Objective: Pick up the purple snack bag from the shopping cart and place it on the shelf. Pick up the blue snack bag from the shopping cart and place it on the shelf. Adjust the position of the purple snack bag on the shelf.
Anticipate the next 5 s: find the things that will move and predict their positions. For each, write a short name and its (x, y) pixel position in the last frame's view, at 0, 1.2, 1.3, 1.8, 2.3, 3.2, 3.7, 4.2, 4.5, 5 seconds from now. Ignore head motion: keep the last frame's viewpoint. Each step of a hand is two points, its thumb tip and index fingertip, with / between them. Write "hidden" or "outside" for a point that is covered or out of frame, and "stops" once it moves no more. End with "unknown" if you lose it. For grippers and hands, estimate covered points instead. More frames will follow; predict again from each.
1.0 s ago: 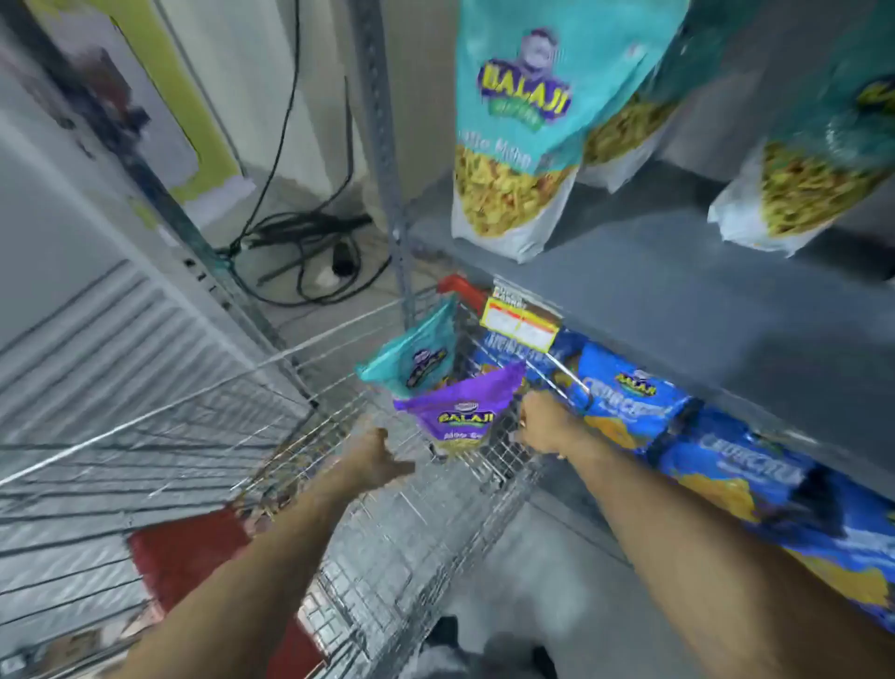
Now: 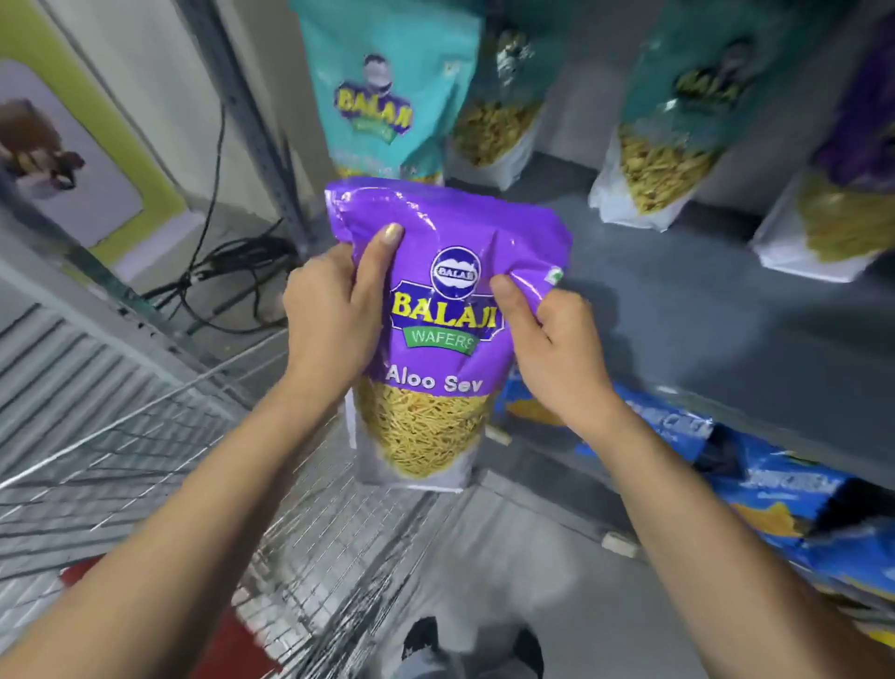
purple Balaji Aloo Sev snack bag: (436, 333) outside stops
teal-blue Balaji Khatta Mitha snack bag: (342, 370) (342, 370) (342, 370) (339, 366) (314, 379) (621, 173) (633, 180) (601, 199) (605, 193) (619, 188)
left hand: (387, 225)/(355, 298) (538, 325)/(540, 326) (429, 369)/(434, 371) (331, 394)/(318, 393) (284, 342)/(295, 362) (581, 107)/(580, 130) (570, 156)/(545, 128) (526, 291)/(526, 271) (528, 276)/(503, 227) (805, 367)/(775, 298)
right hand: (499, 279)/(537, 335) (754, 326)/(771, 333) (573, 347)/(582, 359) (382, 371)/(380, 342) (351, 363)/(359, 360) (694, 147)/(712, 157) (693, 200)/(740, 158) (562, 317)/(601, 270) (577, 317)/(636, 259) (869, 409)/outside

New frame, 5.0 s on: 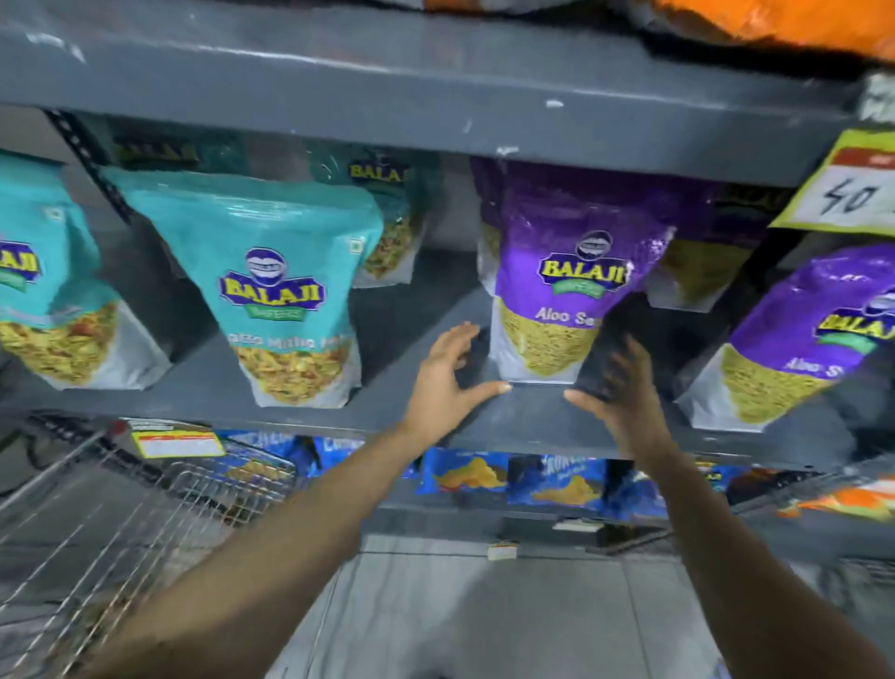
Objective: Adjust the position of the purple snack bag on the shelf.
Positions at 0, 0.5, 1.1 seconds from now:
purple Balaji Aloo Sev snack bag: (569, 284) (565, 309) (566, 313)
left hand: (504, 388)/(475, 333) (523, 410)/(500, 386) (530, 420)/(498, 380)
right hand: (564, 402)/(605, 346) (548, 412)/(572, 371) (552, 420)/(575, 365)

